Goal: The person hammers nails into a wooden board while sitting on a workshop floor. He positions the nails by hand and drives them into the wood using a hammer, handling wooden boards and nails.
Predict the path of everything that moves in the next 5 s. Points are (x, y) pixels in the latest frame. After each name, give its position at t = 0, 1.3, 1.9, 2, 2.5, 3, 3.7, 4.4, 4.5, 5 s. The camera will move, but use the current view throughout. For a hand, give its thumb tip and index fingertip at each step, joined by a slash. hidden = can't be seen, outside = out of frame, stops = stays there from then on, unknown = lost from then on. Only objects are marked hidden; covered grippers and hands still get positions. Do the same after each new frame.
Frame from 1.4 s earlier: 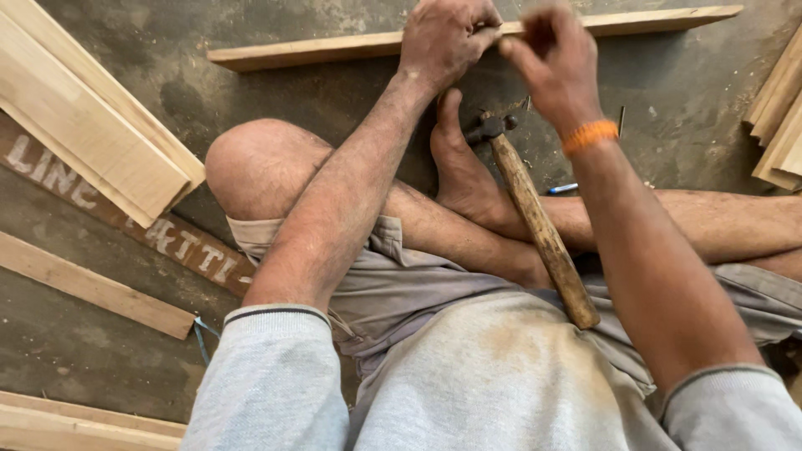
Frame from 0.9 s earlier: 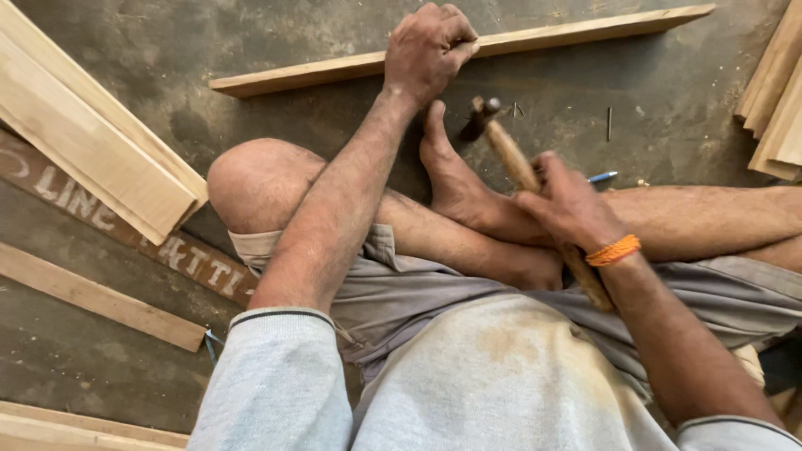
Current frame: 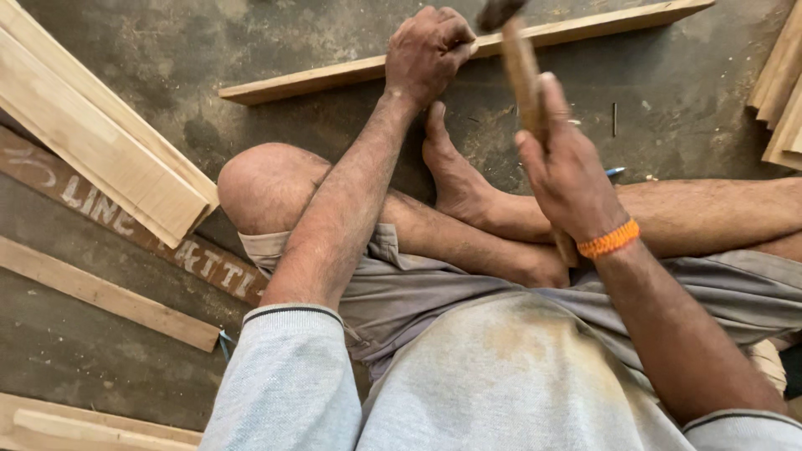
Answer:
wooden-handled hammer: (533, 119) (551, 110) (539, 104) (528, 106) (535, 93) (523, 95) (509, 89) (518, 101) (505, 87) (528, 86)
wooden board with pencil marks: (470, 49) (472, 47) (469, 44) (469, 38) (466, 32) (465, 34) (460, 34) stops
left hand: (472, 41)/(465, 45) (468, 53)/(454, 25) (449, 51)/(436, 35) (450, 52)/(439, 34) (446, 47)/(434, 30) (447, 58)/(430, 28) stops
right hand: (525, 134)/(561, 66) (536, 134)/(576, 63) (529, 126)/(563, 59) (519, 125)/(547, 62) (521, 121)/(552, 52) (508, 116)/(534, 49) (499, 107)/(529, 41) (512, 116)/(550, 51) (497, 106)/(520, 37) (514, 104)/(550, 34)

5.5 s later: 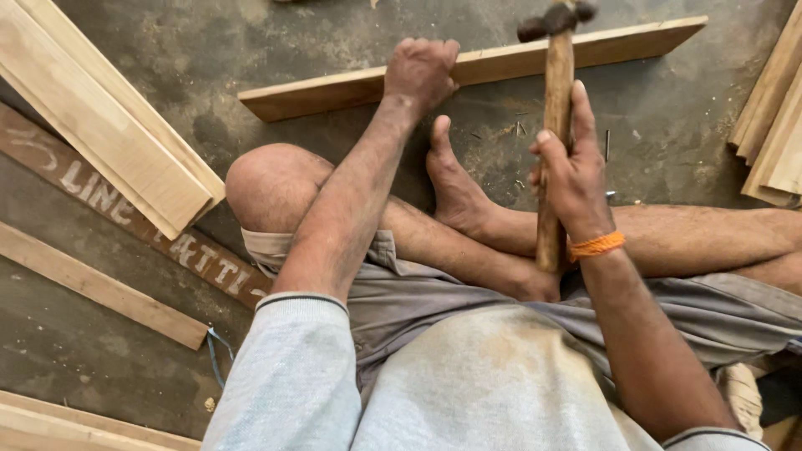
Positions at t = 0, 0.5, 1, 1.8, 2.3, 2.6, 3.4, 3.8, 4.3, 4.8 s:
wooden-handled hammer: (555, 132) (557, 152) (547, 133) (544, 121) (543, 144) (534, 165) (506, 77) (517, 101) (540, 263) (537, 244)
wooden board with pencil marks: (474, 66) (473, 71) (466, 66) (473, 61) (471, 62) (464, 55) (453, 51) (463, 47) (476, 57) (529, 53)
left hand: (456, 76)/(445, 61) (462, 78)/(449, 65) (461, 71)/(451, 60) (456, 74)/(446, 53) (458, 80)/(442, 52) (438, 92)/(421, 34) (437, 89)/(421, 34) (436, 90)/(420, 37) (449, 71)/(439, 39) (476, 62)/(477, 41)
right hand: (544, 136)/(584, 80) (547, 151)/(583, 100) (529, 142)/(558, 71) (529, 131)/(558, 63) (527, 158)/(563, 96) (524, 174)/(556, 117) (494, 88)/(507, 26) (501, 103)/(526, 39) (532, 245)/(528, 210) (541, 122)/(539, 111)

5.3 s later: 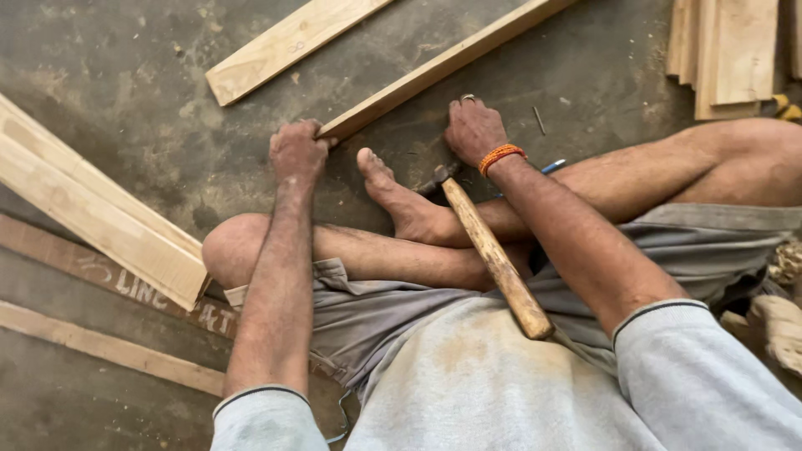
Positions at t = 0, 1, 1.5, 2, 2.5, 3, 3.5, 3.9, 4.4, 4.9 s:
wooden board with pencil marks: (451, 61) (433, 82) (455, 59) (467, 54) (468, 55) (466, 55) (465, 55) (458, 57) (457, 57) (443, 64)
small thin nail: hidden (418, 146) (388, 125) (364, 109) (362, 113) hidden hidden hidden hidden hidden
left hand: (333, 140)/(321, 133) (351, 128)/(353, 121) (374, 121)/(361, 113) (364, 118)/(364, 117) (369, 122)/(366, 123) (369, 122)/(367, 122) (370, 123)/(369, 124) (376, 113)/(371, 118) (372, 109)/(368, 120) (372, 112)/(367, 113)
right hand: (454, 120)/(457, 115) (435, 135)/(429, 128) (373, 98)/(372, 97) (365, 102)/(367, 107) (365, 104)/(368, 109) (365, 102)/(369, 109) (367, 104)/(372, 105) (371, 104)/(375, 104) (364, 111)/(354, 113) (394, 142)/(399, 116)

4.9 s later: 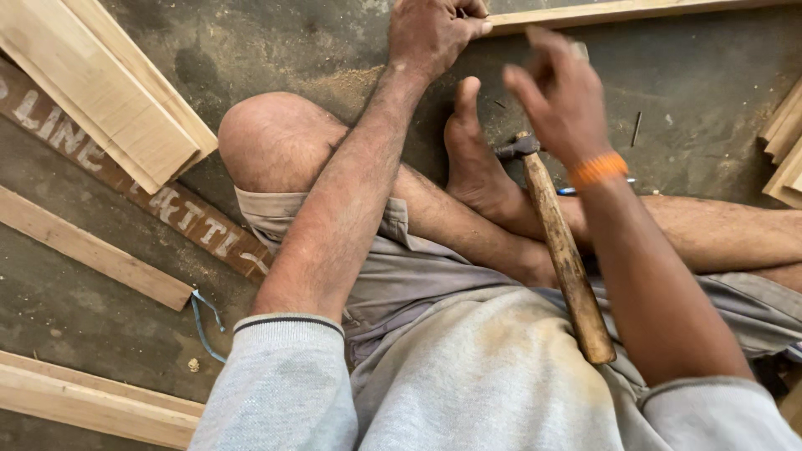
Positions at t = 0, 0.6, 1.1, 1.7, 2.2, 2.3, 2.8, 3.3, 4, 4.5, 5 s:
wooden-handled hammer: (559, 243) (558, 227) (548, 130) (566, 122) (578, 120) (577, 124) (560, 119) (573, 119) (553, 114) (546, 111) (542, 114)
wooden board with pencil marks: (627, 10) (601, 19) (598, 24) (601, 24) (602, 22) (601, 25) (593, 21) (597, 22) (614, 18) (608, 17) (614, 17)
left hand: (490, 21)/(482, 17) (488, 26)/(481, 20) (492, 29)/(482, 26) (491, 30)/(482, 29) (484, 38)/(485, 26) (483, 36)/(486, 25) (483, 32)/(484, 19) (476, 39)/(473, 14) (471, 34)/(463, 14) (468, 35)/(459, 16) (463, 35)/(453, 13)
right hand: (513, 79)/(532, 48) (552, 249)/(594, 184) (540, 166)/(595, 90) (547, 161)/(617, 84) (560, 157)/(633, 77) (560, 158)/(634, 79) (545, 161)/(606, 86) (554, 160)/(630, 81) (537, 151)/(586, 78) (532, 145)/(581, 71) (530, 146)/(577, 73)

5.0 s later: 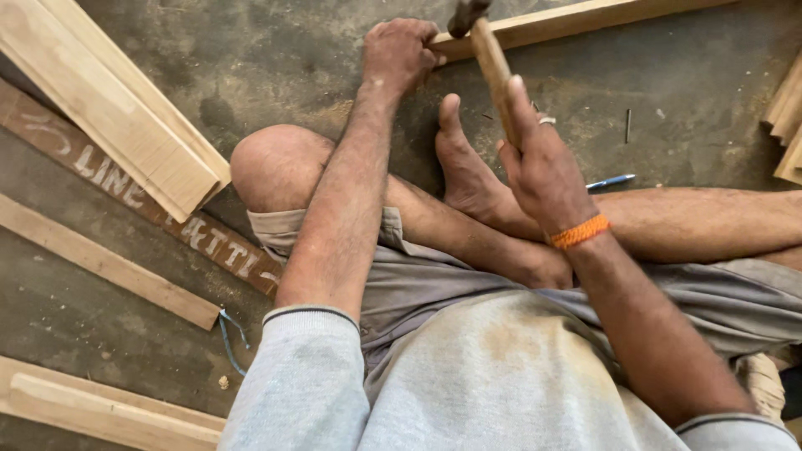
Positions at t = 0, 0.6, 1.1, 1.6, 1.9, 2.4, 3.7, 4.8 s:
wooden-handled hammer: (509, 113) (506, 108) (505, 110) (505, 114) (500, 106) (512, 110) (497, 189) (497, 189)
wooden board with pencil marks: (576, 19) (580, 16) (575, 13) (581, 9) (580, 7) (583, 10) (627, 8) (579, 152)
left hand: (442, 55)/(430, 38) (438, 59)/(430, 35) (443, 56)/(435, 31) (441, 54)/(432, 32) (439, 51)/(429, 37) (441, 52)/(432, 33) (426, 37)/(421, 37) (201, 133)/(157, 86)
right hand: (503, 143)/(525, 72) (496, 143)/(523, 78) (494, 142)/(526, 77) (491, 137)/(530, 73) (492, 144)/(522, 81) (502, 138)/(534, 69) (536, 150)/(558, 115) (777, 165)/(763, 112)

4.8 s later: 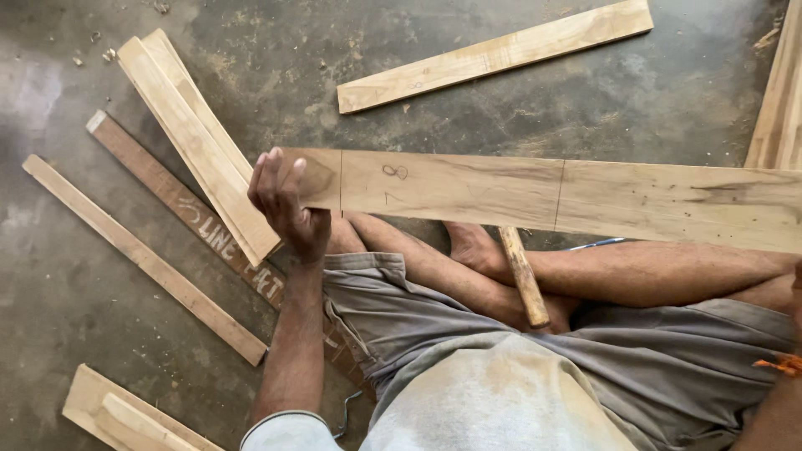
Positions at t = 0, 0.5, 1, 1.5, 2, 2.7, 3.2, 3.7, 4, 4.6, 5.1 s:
wooden-handled hammer: (516, 257) (516, 257) (516, 257) (516, 257) (513, 234) (524, 235) (519, 235) (526, 254) (539, 268) stops
wooden board with pencil marks: (551, 195) (389, 226) (231, 170) (170, 165) (182, 153) (203, 147) (190, 118) (238, 139) stops
pale wooden board: (497, 55) (497, 55) (497, 55) (497, 55) (497, 55) (497, 55) (497, 55) (500, 47) (486, 47) (516, 77) (549, 109)
long thick nail: (585, 182) (585, 182) (585, 182) (585, 182) (585, 182) (585, 182) (585, 182) (585, 182) (585, 182) (622, 197) (642, 193)
left hand: (320, 187)/(305, 164) (265, 152)/(216, 139) (280, 213)/(303, 203) (265, 235)/(267, 218) (234, 230)/(231, 223) (256, 225)/(252, 224) (254, 194)/(236, 202) (393, 114)/(367, 84) (402, 120)/(371, 73) (420, 160)/(394, 122) (451, 189)/(451, 181)
right hand: (706, 196)/(685, 164) (617, 204)/(612, 160) (426, 209)/(426, 170) (388, 247)/(376, 229) (525, 231)/(519, 217) (526, 242)/(533, 222) (510, 257)/(522, 221) (530, 266)/(535, 234) (629, 219)/(645, 205) (631, 217)/(640, 218) (624, 212)/(632, 192)

